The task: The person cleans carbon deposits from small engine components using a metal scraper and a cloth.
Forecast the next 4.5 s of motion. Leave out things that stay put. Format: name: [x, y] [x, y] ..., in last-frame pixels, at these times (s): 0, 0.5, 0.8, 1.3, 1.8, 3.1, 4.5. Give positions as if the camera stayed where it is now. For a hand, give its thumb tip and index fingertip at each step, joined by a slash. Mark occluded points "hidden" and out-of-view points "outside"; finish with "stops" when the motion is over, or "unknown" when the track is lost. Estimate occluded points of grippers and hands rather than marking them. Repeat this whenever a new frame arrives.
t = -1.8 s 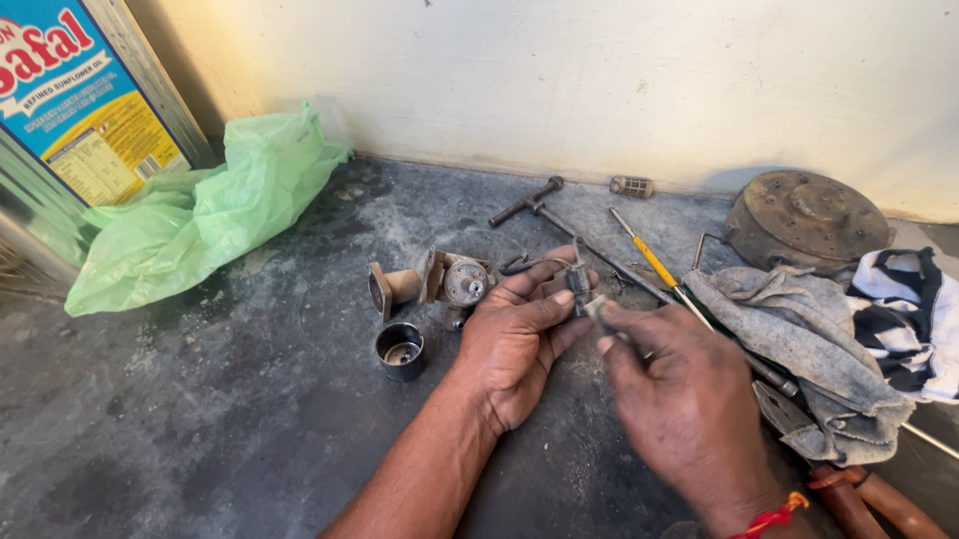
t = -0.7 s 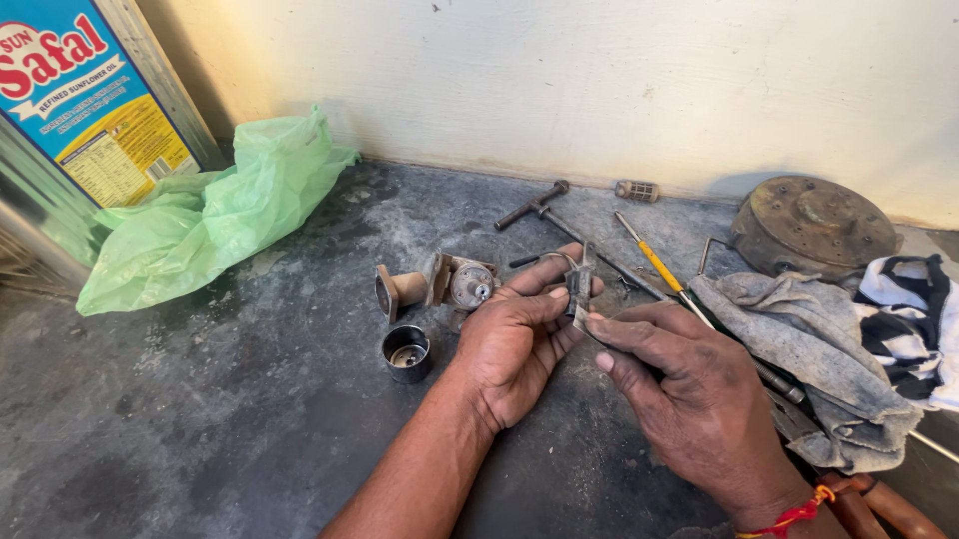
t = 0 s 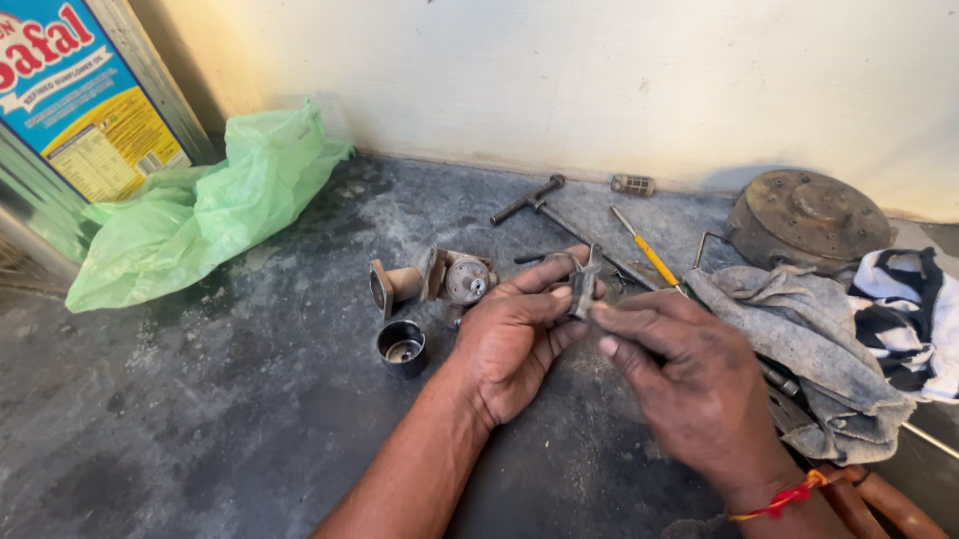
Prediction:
flat metal hacksaw blade scraper: [596, 317] [612, 324] [619, 325] [639, 329] [626, 338] [592, 349] [658, 350]
carburetor throttle slide with cable and black cap: [581, 293] [582, 293] [583, 297] [584, 295] [581, 295] [576, 316] [582, 338]
left hand: [564, 293]/[584, 256] [569, 292]/[583, 258] [569, 291]/[586, 259] [569, 291]/[585, 256] [566, 291]/[582, 257] [572, 292]/[585, 272] [584, 305]/[590, 300]
right hand: [609, 350]/[599, 312] [612, 345]/[605, 312] [621, 337]/[605, 314] [625, 334]/[613, 311] [612, 351]/[602, 321] [606, 372]/[592, 338] [634, 361]/[632, 339]

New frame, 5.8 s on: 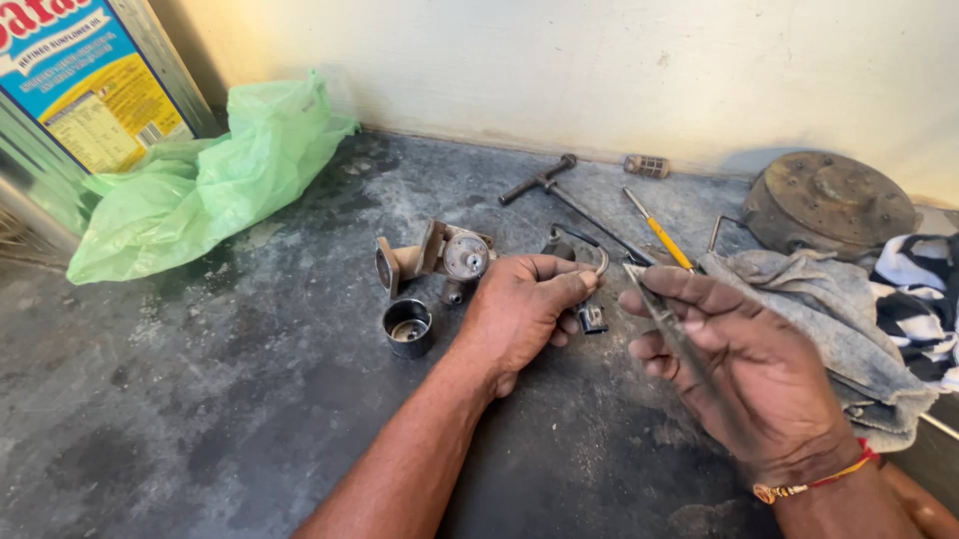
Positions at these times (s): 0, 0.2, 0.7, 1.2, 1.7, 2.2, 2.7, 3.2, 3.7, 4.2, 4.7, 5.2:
flat metal hacksaw blade scraper: [692, 359] [727, 340] [716, 388] [708, 399] [716, 381] [706, 402] [711, 405] [721, 404] [716, 394] [721, 400] [723, 393] [729, 380]
carburetor throttle slide with cable and black cap: [590, 316] [590, 316] [592, 321] [589, 327] [592, 345] [596, 350] [594, 352] stops
left hand: [592, 277]/[597, 288] [594, 276]/[598, 288] [596, 280]/[599, 287] [596, 290]/[589, 293] [600, 311]/[601, 299] [603, 320]/[579, 311] [600, 324]/[578, 320] stops
right hand: [696, 335]/[654, 284] [678, 316]/[660, 278] [635, 330]/[648, 298] [624, 349]/[638, 322] [627, 359]/[626, 339] [620, 365]/[625, 341] [618, 367]/[623, 344] [620, 376]/[622, 358] [620, 366]/[623, 347] [630, 363]/[635, 345] stops

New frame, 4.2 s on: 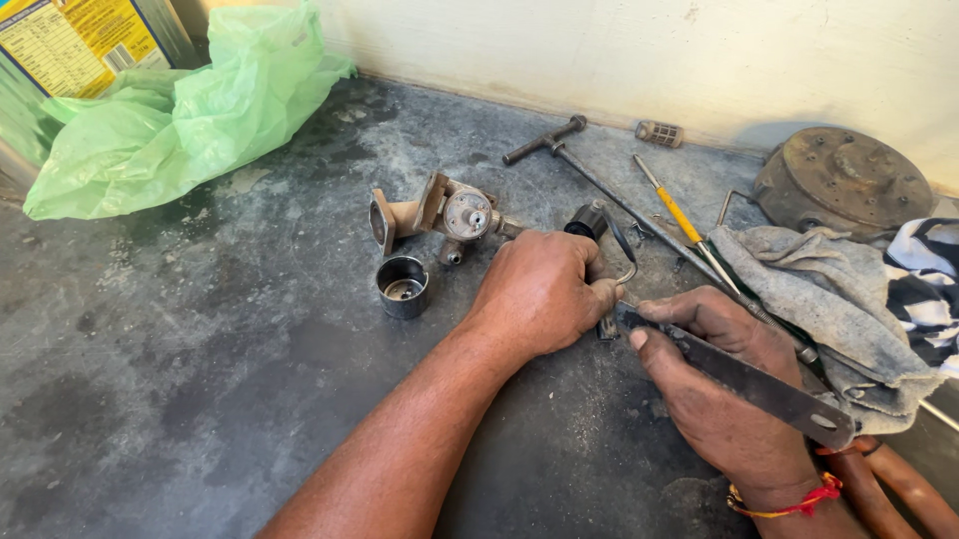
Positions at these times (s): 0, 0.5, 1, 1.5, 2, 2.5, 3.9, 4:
flat metal hacksaw blade scraper: [734, 376] [737, 369] [745, 356] [748, 367] [739, 379] [736, 372] [746, 364] [747, 364]
left hand: [616, 296]/[588, 288] [616, 295]/[586, 288] [615, 294]/[587, 288] [618, 295]/[589, 289] [616, 297]/[589, 290] [616, 295]/[589, 291] [592, 305]/[617, 297] [600, 303]/[616, 299]

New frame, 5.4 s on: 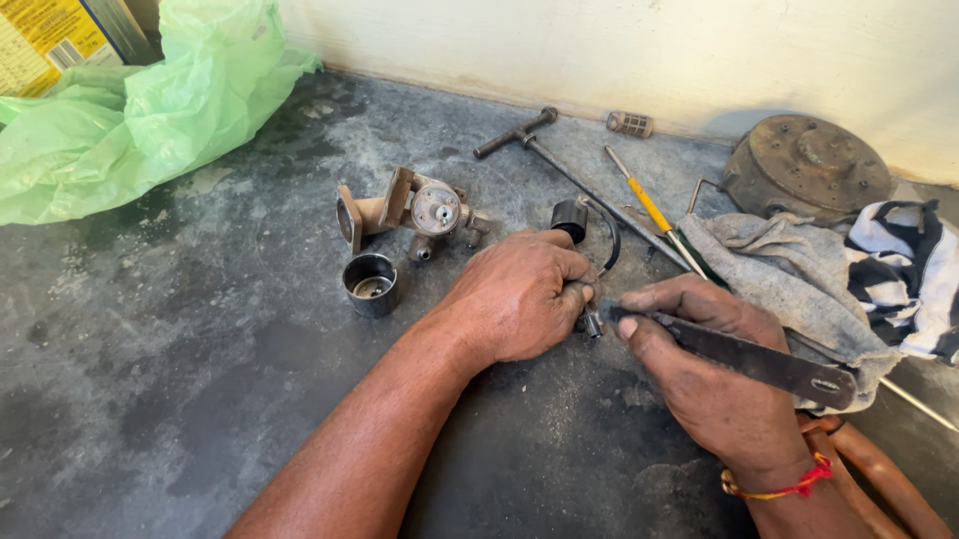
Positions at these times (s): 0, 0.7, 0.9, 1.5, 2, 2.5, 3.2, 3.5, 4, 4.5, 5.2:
flat metal hacksaw blade scraper: [731, 352] [743, 344] [732, 345] [730, 338] [734, 343] [736, 347] [734, 345] [740, 341] [722, 352] [702, 381] [752, 356]
right hand: [627, 323]/[627, 306] [639, 317]/[640, 299] [631, 321]/[627, 304] [633, 315]/[629, 306] [630, 314]/[633, 306] [631, 316]/[631, 311] [629, 315]/[632, 310] [631, 318]/[631, 309] [605, 352]/[617, 329] [597, 365]/[612, 332] [630, 351]/[645, 332]

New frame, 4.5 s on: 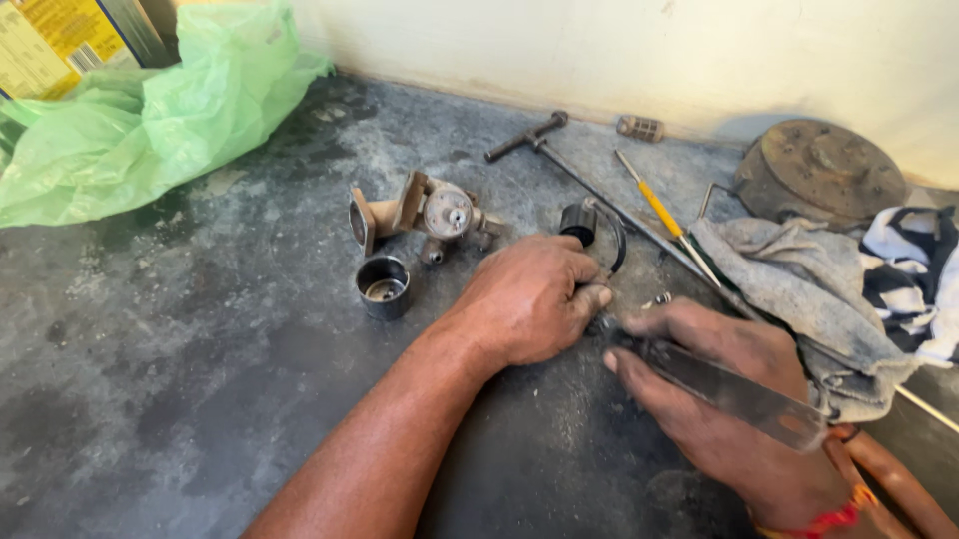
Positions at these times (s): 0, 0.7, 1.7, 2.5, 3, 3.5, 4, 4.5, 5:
flat metal hacksaw blade scraper: [716, 383] [768, 359] [747, 347] [764, 354] [760, 365] [739, 338] [766, 343] [744, 325] [746, 357]
right hand: [610, 366]/[625, 333] [644, 352]/[658, 334] [636, 343]/[652, 323] [632, 340]/[651, 321] [638, 354]/[657, 324] [633, 341]/[645, 321] [644, 338]/[652, 316] [633, 334]/[643, 317] [634, 357]/[646, 329]

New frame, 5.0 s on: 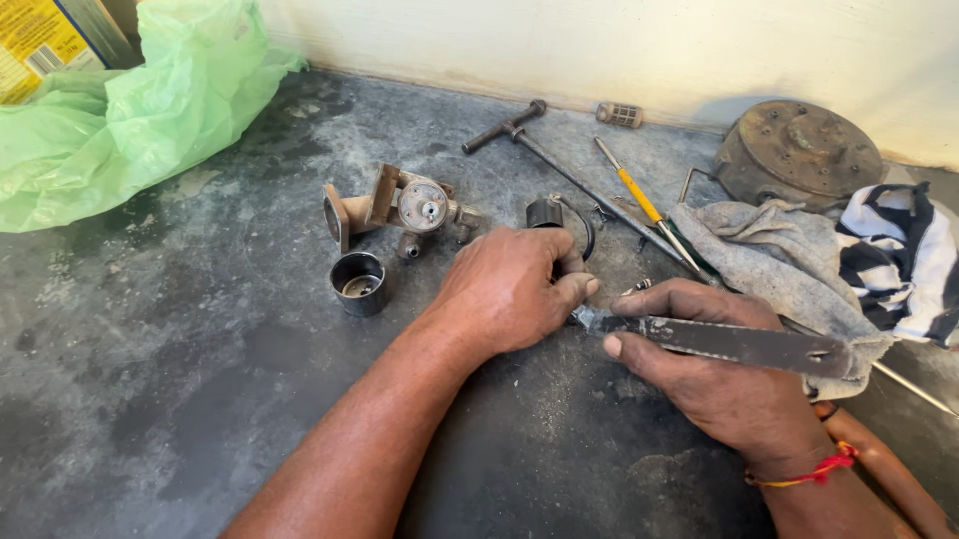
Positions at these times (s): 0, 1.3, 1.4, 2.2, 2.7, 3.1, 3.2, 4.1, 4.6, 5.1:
flat metal hacksaw blade scraper: [719, 341] [719, 333] [732, 337] [730, 318] [726, 342] [721, 338] [726, 338] [697, 348] [722, 323] [733, 317]
right hand: [611, 345]/[622, 317] [609, 327]/[631, 305] [616, 324]/[631, 306] [619, 323]/[628, 306] [613, 336]/[634, 308] [616, 333]/[635, 305] [611, 331]/[629, 305] [596, 346]/[612, 315] [615, 322]/[630, 299] [620, 318]/[630, 300]

